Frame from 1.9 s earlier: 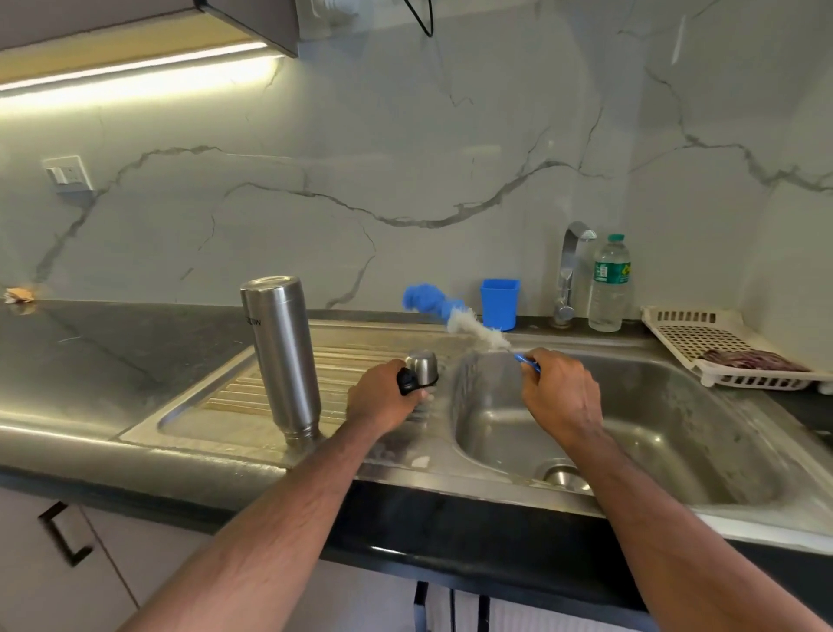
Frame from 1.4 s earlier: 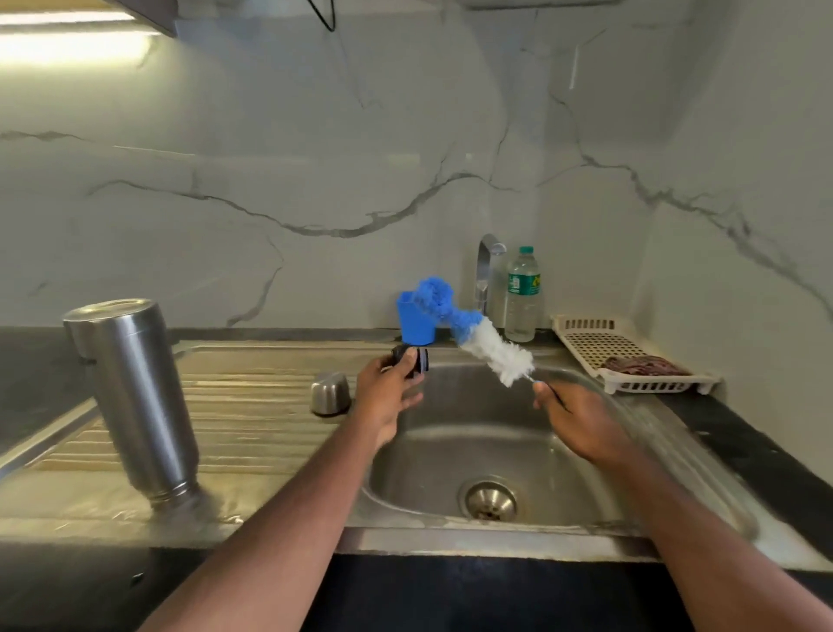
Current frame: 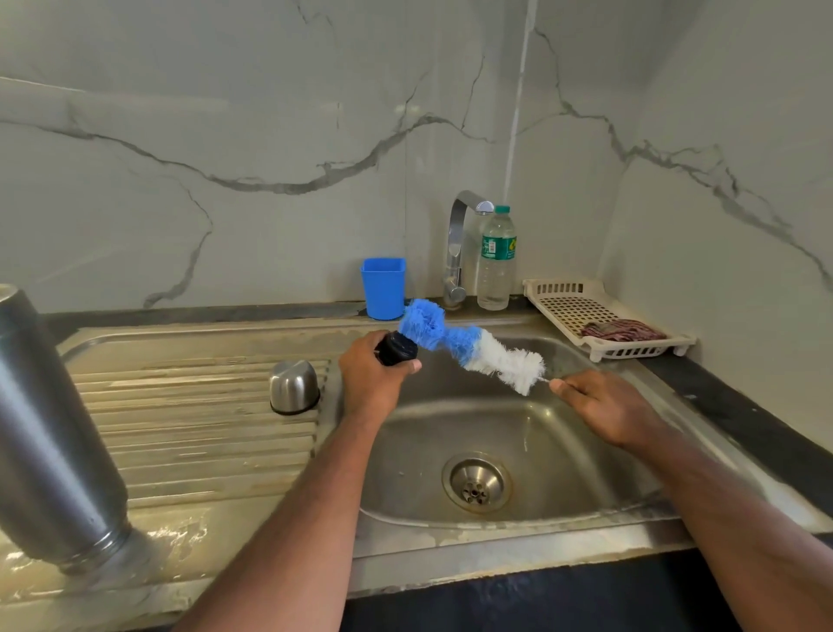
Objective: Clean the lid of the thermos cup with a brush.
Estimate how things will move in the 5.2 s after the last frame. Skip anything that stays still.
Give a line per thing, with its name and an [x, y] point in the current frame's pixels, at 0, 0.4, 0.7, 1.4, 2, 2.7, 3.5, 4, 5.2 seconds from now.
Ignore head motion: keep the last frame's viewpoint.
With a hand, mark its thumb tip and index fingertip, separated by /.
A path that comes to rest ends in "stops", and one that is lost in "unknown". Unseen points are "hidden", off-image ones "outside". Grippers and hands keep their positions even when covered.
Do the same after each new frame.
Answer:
black thermos stopper lid: [396, 348] [398, 351] [399, 351] [388, 344] [400, 351] [401, 353] [379, 344] [387, 331] [391, 339]
blue and white bottle brush: [480, 349] [472, 350] [478, 353] [475, 347] [471, 352] [467, 349] [470, 353] [473, 343] [462, 339]
left hand: [422, 363]/[402, 338] [422, 365]/[404, 339] [423, 366]/[402, 339] [414, 361]/[394, 334] [420, 369]/[402, 339] [420, 368]/[401, 339] [405, 358]/[386, 328] [397, 333]/[390, 323] [386, 323]/[392, 329]
right hand: [550, 380]/[580, 411] [542, 378]/[575, 407] [546, 378]/[579, 408] [544, 372]/[573, 401] [542, 376]/[579, 406] [536, 379]/[563, 411] [538, 375]/[571, 404] [538, 377]/[571, 401] [524, 376]/[556, 400]

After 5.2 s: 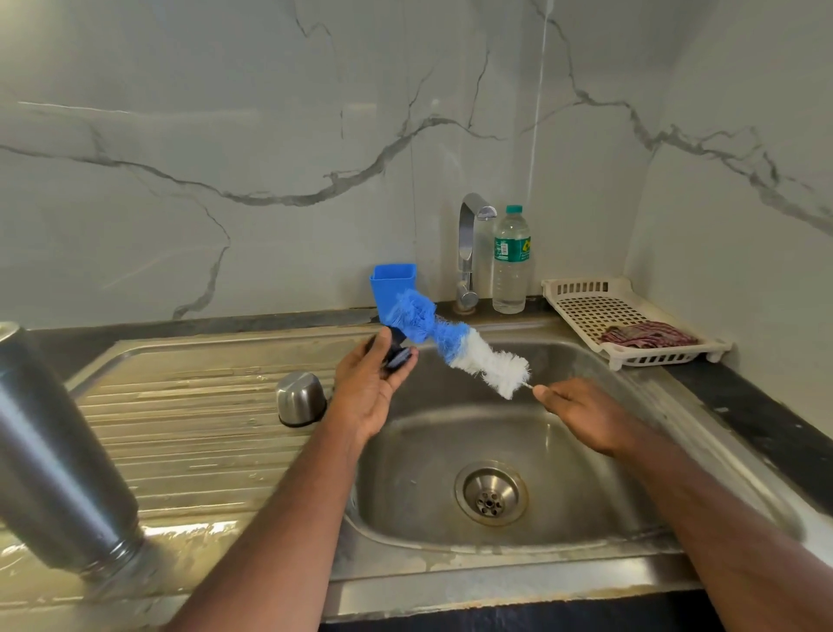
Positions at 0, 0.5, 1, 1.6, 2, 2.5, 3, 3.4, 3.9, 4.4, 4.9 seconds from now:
left hand: [387, 336]/[396, 340] [380, 336]/[391, 339] [391, 354]/[387, 346] [415, 365]/[396, 337] [407, 362]/[387, 328] [411, 356]/[393, 326] [410, 352]/[395, 326] [415, 367]/[392, 335] [410, 356]/[388, 326] [410, 355]/[393, 337] [397, 342]/[379, 340]

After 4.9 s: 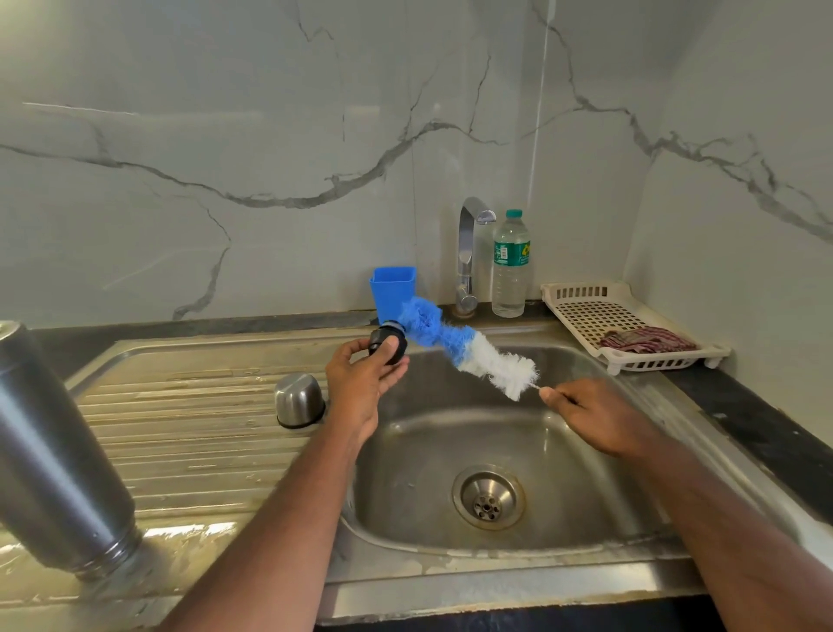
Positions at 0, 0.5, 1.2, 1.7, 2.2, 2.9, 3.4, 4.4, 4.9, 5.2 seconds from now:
black thermos stopper lid: [388, 343] [392, 349] [407, 350] [388, 347] [400, 353] [392, 361] [389, 354] [391, 345] [381, 351] [375, 347]
left hand: [396, 344]/[378, 342] [397, 347]/[389, 348] [409, 349]/[404, 350] [390, 340]/[389, 347] [411, 354]/[399, 342] [392, 345]/[388, 351] [376, 339]/[390, 350] [414, 353]/[387, 341] [406, 357]/[379, 347] [399, 354]/[372, 342]

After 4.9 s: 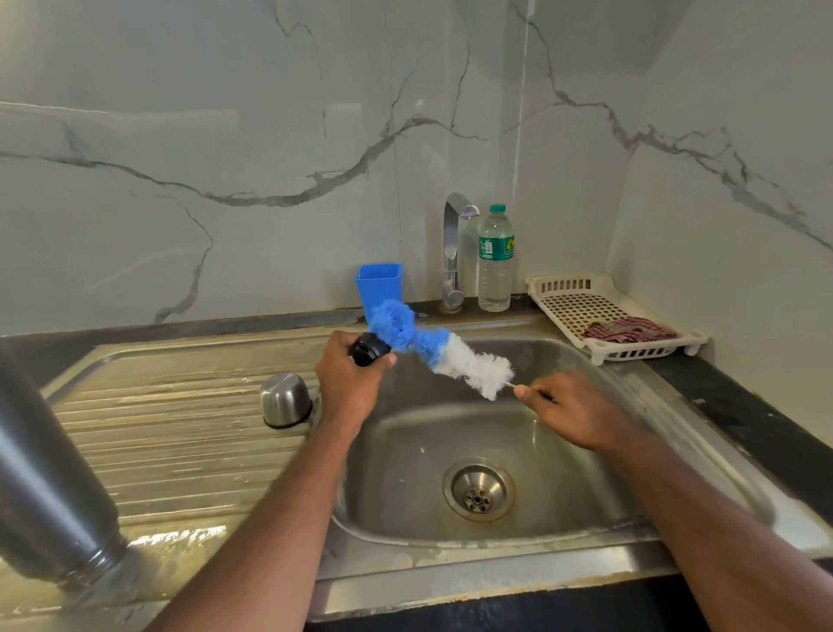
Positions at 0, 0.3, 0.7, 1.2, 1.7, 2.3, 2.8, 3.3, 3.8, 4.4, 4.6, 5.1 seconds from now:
black thermos stopper lid: [368, 348] [362, 345] [378, 350] [393, 338] [365, 332] [382, 335] [379, 347] [372, 344] [368, 341] [379, 351] [369, 348] [385, 350]
blue and white bottle brush: [449, 353] [459, 356] [453, 348] [449, 331] [465, 345] [462, 335] [456, 347] [455, 351] [457, 357] [444, 352] [441, 353] [441, 344]
left hand: [394, 354]/[366, 344] [386, 351]/[359, 340] [402, 360]/[377, 341] [389, 339]/[393, 331] [365, 335]/[367, 320] [371, 326]/[386, 329] [370, 331]/[379, 345] [369, 328]/[374, 341] [361, 327]/[367, 341] [374, 332]/[377, 347] [362, 328]/[366, 342] [385, 337]/[387, 350]
right hand: [516, 387]/[552, 416] [527, 386]/[562, 415] [520, 386]/[555, 414] [511, 376]/[546, 404] [530, 382]/[568, 407] [523, 379]/[558, 405] [520, 383]/[557, 407] [520, 390]/[557, 415] [523, 384]/[549, 414] [507, 391]/[543, 420] [509, 390]/[543, 417] [506, 386]/[538, 414]

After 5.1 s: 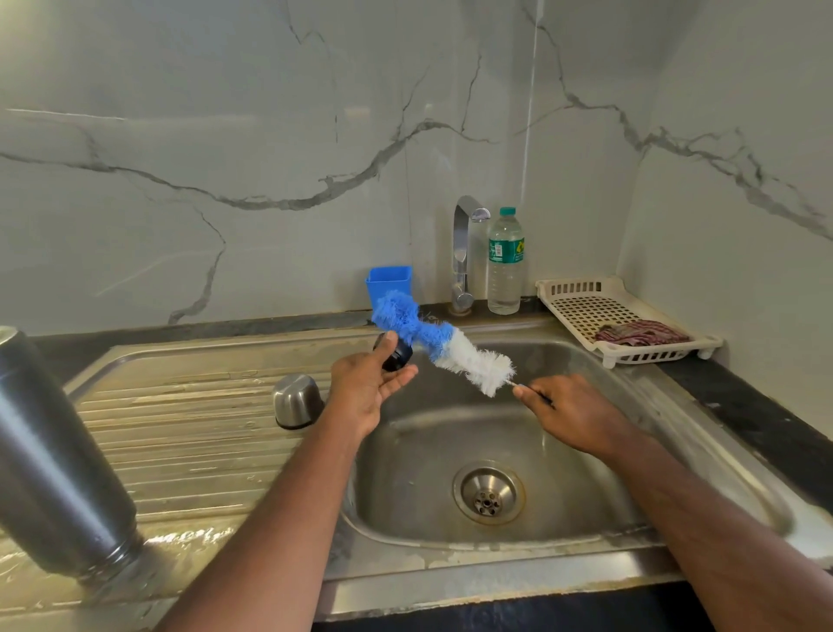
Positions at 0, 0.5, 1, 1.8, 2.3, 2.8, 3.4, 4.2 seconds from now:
black thermos stopper lid: [396, 352] [379, 344] [393, 349] [397, 337] [396, 352] [380, 356] stops
blue and white bottle brush: [452, 347] [458, 350] [452, 348] [465, 333] [444, 343] [457, 352] stops
left hand: [396, 339]/[397, 352] [403, 354]/[376, 338] [402, 360]/[389, 335] [402, 345]/[392, 324] [383, 337]/[401, 348] [373, 338]/[386, 355] [368, 336]/[383, 348] [370, 340]/[382, 355]
right hand: [516, 388]/[549, 417] [527, 386]/[560, 414] [519, 386]/[552, 415] [527, 377]/[563, 404] [514, 379]/[546, 408] [528, 384]/[564, 412] [522, 390]/[561, 417] [534, 383]/[565, 409]

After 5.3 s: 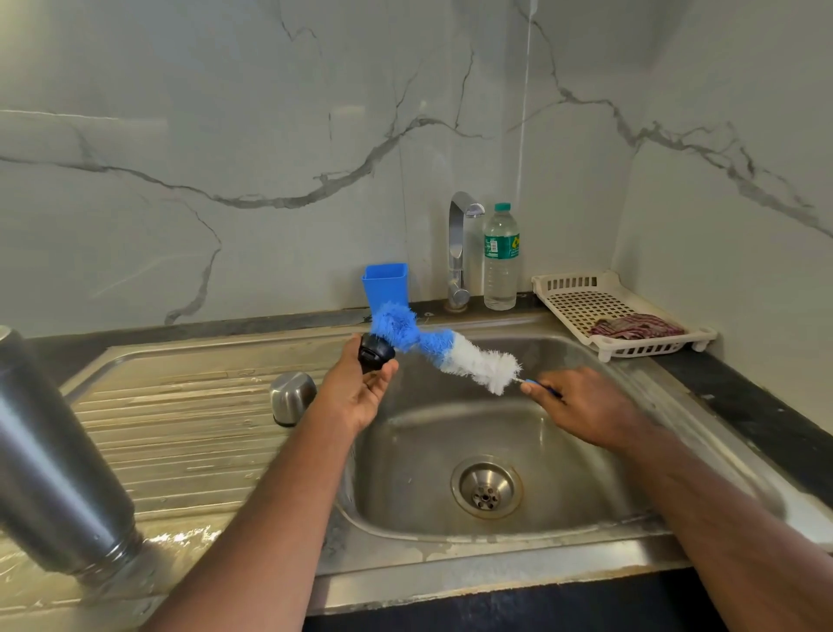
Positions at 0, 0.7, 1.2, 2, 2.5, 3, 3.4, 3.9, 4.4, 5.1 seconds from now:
black thermos stopper lid: [375, 352] [385, 345] [383, 344] [396, 351] [382, 348] [409, 345] [389, 370] [387, 363] [383, 354] [392, 358]
blue and white bottle brush: [454, 352] [454, 345] [454, 342] [457, 344] [469, 350] [464, 338] [462, 353] [450, 355] [449, 349] [465, 343]
left hand: [365, 335]/[382, 352] [407, 357]/[390, 336] [397, 355]/[374, 329] [415, 363]/[396, 343] [407, 356]/[386, 340] [416, 359]/[406, 332] [397, 367]/[396, 367] [391, 358]/[394, 359] [379, 345]/[388, 349] [396, 358]/[396, 353]
right hand: [524, 384]/[560, 407] [523, 378]/[557, 407] [523, 377]/[563, 404] [523, 379]/[560, 408] [536, 379]/[573, 408] [528, 377]/[568, 406] [532, 389]/[576, 420] [518, 392]/[557, 423] [516, 387]/[549, 421] [533, 378]/[561, 409]

